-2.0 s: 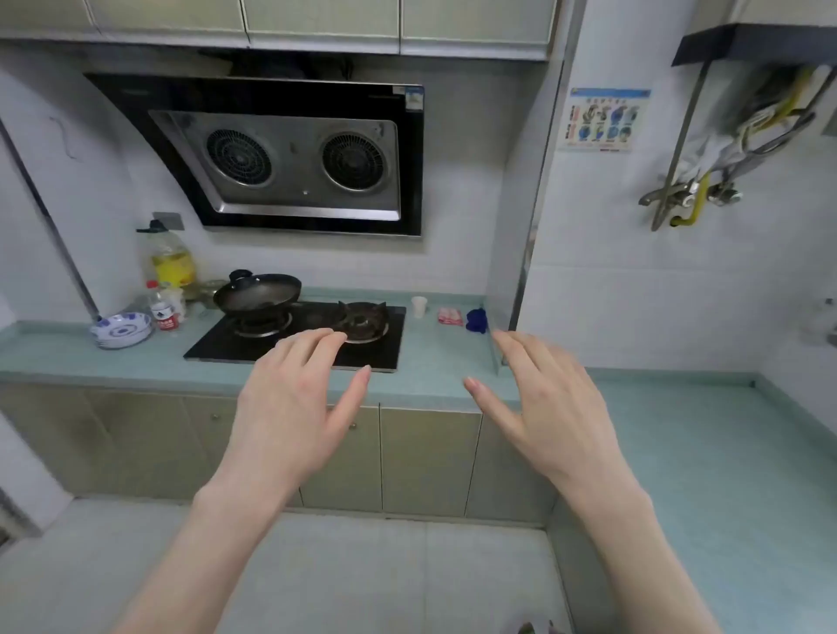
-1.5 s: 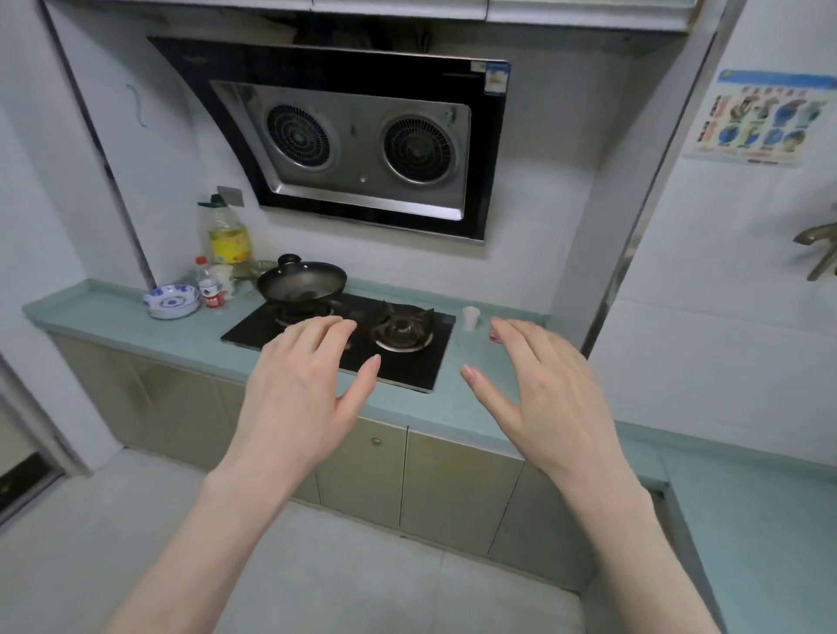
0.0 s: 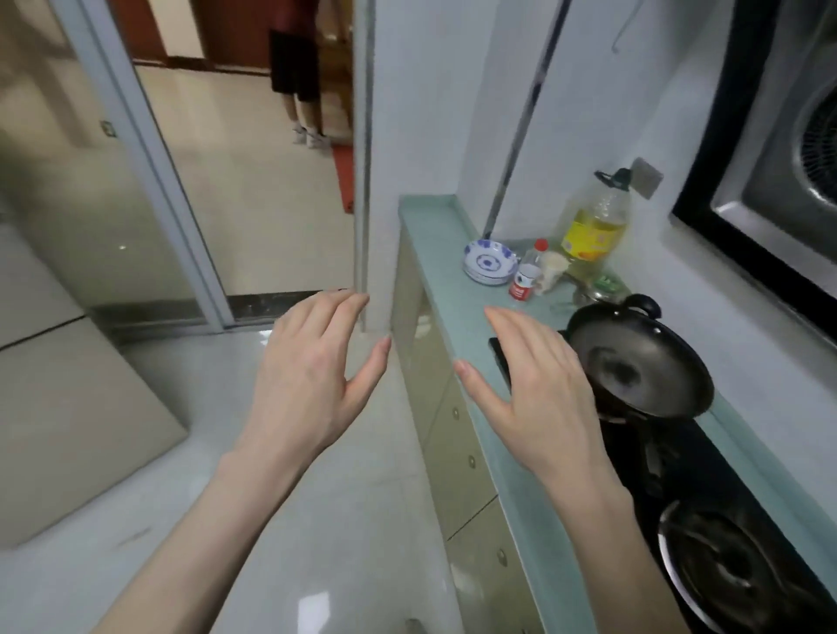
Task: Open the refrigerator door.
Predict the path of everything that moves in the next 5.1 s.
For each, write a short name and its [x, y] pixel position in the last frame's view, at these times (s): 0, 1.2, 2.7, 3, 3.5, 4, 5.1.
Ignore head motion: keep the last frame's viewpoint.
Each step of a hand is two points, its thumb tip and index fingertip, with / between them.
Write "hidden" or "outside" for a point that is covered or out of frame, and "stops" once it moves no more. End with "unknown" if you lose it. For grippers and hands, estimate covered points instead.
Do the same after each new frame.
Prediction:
left hand: [378, 335]/[359, 301] outside outside outside outside outside outside
right hand: [466, 356]/[494, 314] outside outside outside outside outside unknown

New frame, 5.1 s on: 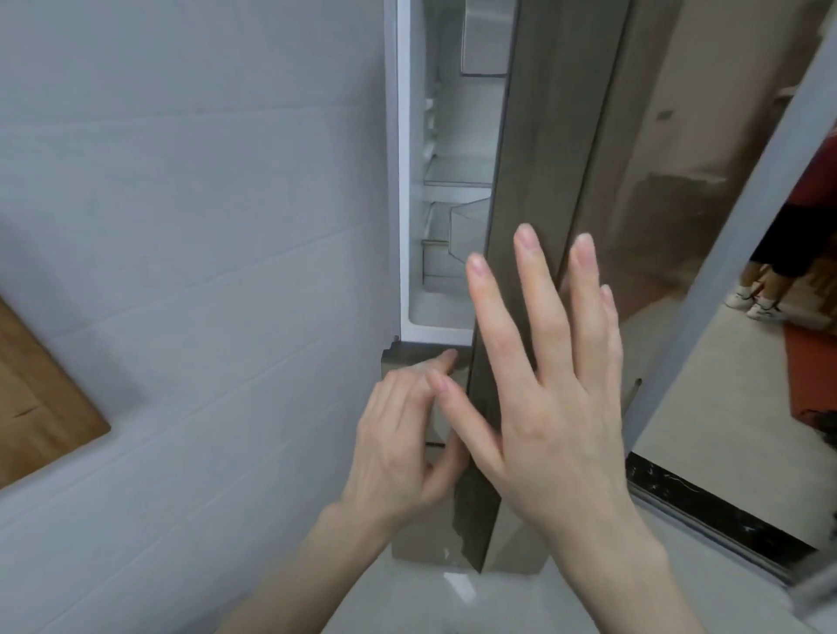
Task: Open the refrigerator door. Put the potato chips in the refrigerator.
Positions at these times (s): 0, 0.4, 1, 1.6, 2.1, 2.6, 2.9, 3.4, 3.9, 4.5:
silver upper refrigerator door: [536, 222] [674, 252] outside outside outside outside outside outside outside hidden
left hand: [456, 408]/[449, 356] [558, 333]/[532, 257] [785, 411]/[792, 313] outside outside outside outside outside outside unknown
right hand: [450, 361]/[493, 265] [614, 393]/[718, 316] outside outside outside outside outside outside unknown

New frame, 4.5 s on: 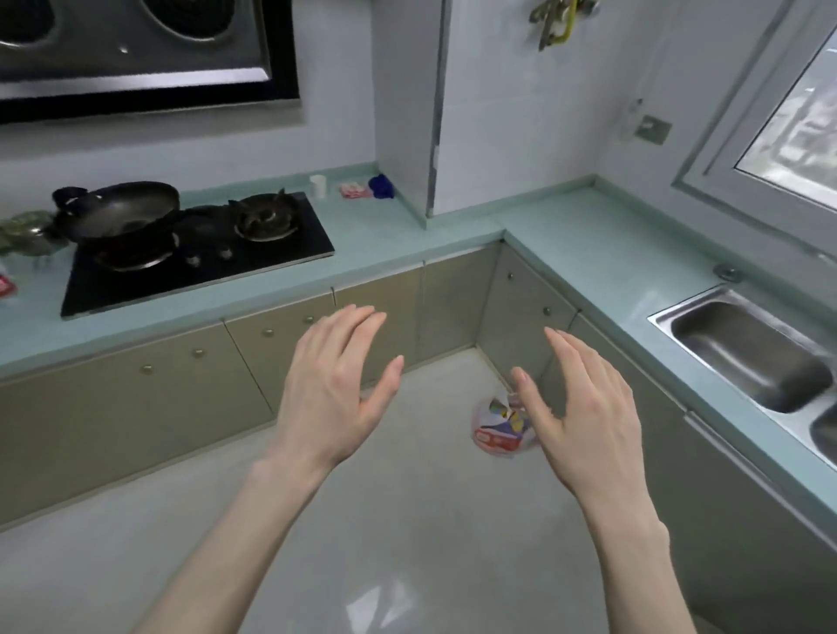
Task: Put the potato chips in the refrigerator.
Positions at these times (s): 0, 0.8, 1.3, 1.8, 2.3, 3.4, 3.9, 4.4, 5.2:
blue Lay's potato chip bag: [502, 421] [502, 421] [502, 421] [502, 421] [502, 421] [506, 417] [516, 405] [531, 367] [564, 264]
left hand: [394, 357]/[375, 319] [537, 309]/[528, 286] [538, 285]/[535, 274] [524, 345]/[520, 336] [524, 400]/[523, 388] [506, 427]/[507, 416] [507, 422]/[509, 405] [535, 360]/[530, 346] [551, 239]/[546, 245]
right hand: [524, 374]/[552, 337] [592, 327]/[611, 312] [574, 303]/[592, 290] [550, 358]/[563, 347] [532, 398]/[540, 390] [510, 419]/[513, 428] [523, 405]/[524, 409] [545, 363]/[544, 359] [601, 243]/[588, 246]

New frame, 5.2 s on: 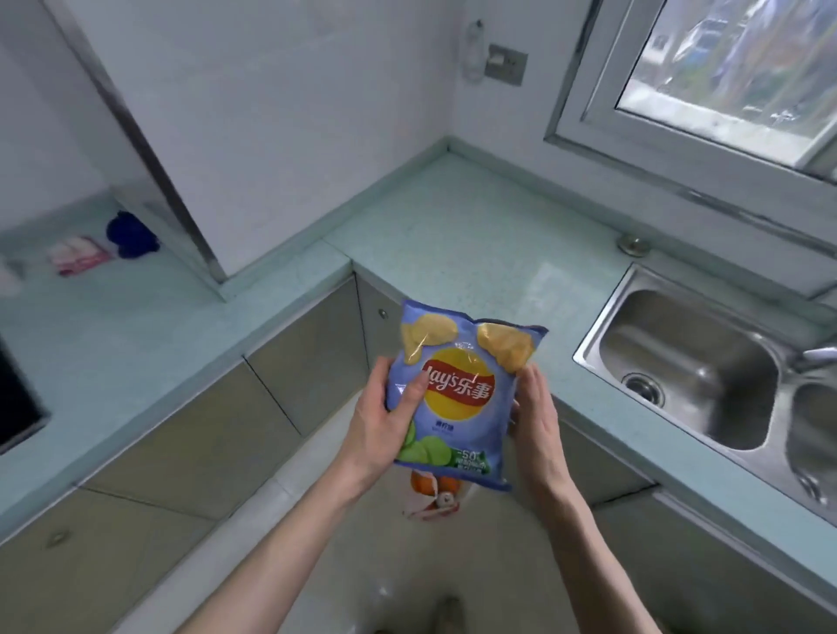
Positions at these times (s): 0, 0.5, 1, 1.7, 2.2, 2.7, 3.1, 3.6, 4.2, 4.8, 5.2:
blue Lay's potato chip bag: [460, 395] [408, 370] [179, 459] hidden hidden hidden hidden hidden hidden hidden hidden
left hand: [425, 378]/[419, 373] [361, 358]/[342, 328] [35, 518]/[62, 460] unknown
right hand: [517, 365]/[493, 358] [459, 305]/[427, 313] [211, 385]/[194, 394] unknown

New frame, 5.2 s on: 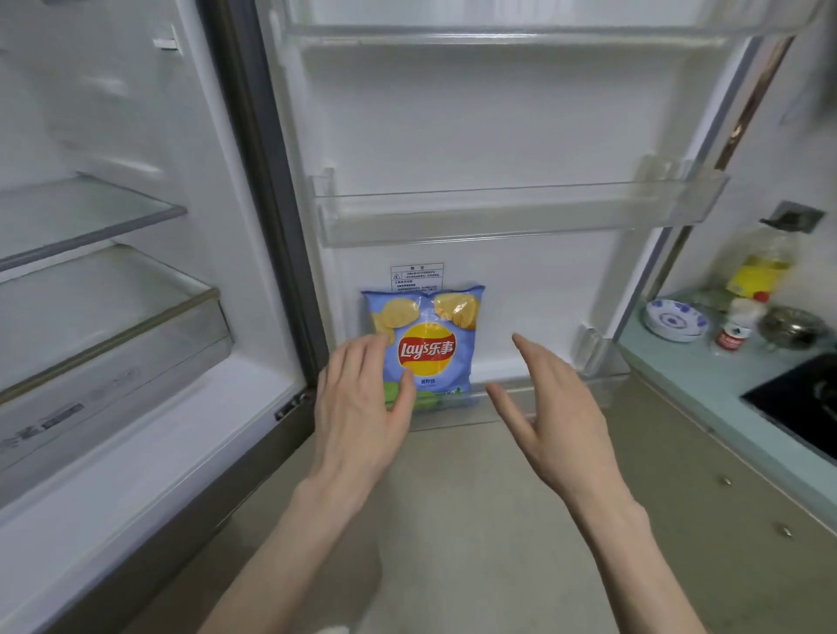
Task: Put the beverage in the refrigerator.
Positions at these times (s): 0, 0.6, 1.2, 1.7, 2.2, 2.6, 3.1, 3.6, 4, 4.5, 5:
left hand: [404, 371]/[389, 342] [604, 522]/[590, 462] outside unknown
right hand: [495, 382]/[517, 342] [729, 597]/[794, 551] unknown

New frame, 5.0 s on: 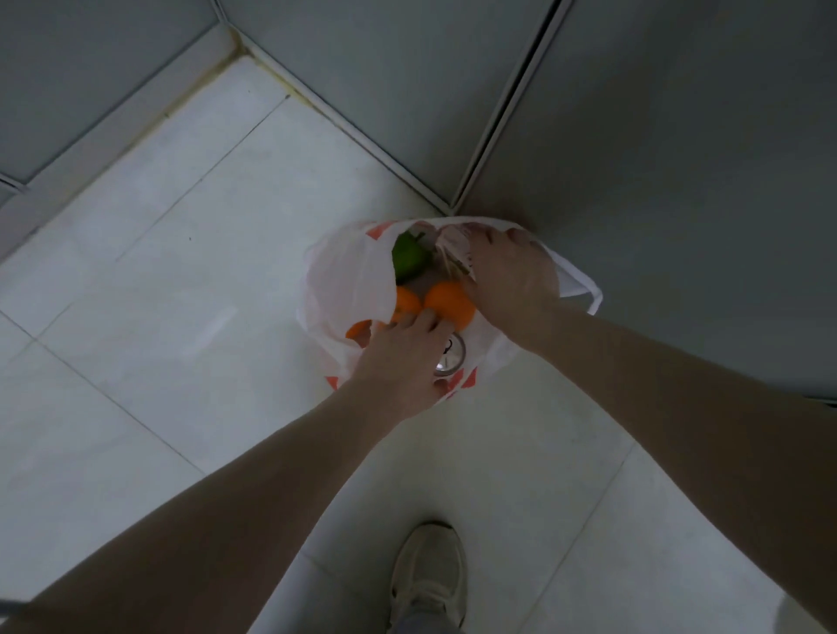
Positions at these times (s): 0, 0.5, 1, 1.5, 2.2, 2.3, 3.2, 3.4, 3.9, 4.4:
purple beverage can: [449, 354] [442, 356] [470, 396] hidden hidden hidden hidden hidden hidden hidden
white and green milk carton: [454, 248] [447, 247] [511, 218] hidden hidden hidden hidden hidden hidden hidden
left hand: [457, 372]/[453, 311] [449, 364]/[448, 308] [492, 417]/[456, 298] unknown
right hand: [465, 263]/[480, 237] [457, 257]/[470, 227] [507, 238]/[548, 187] unknown

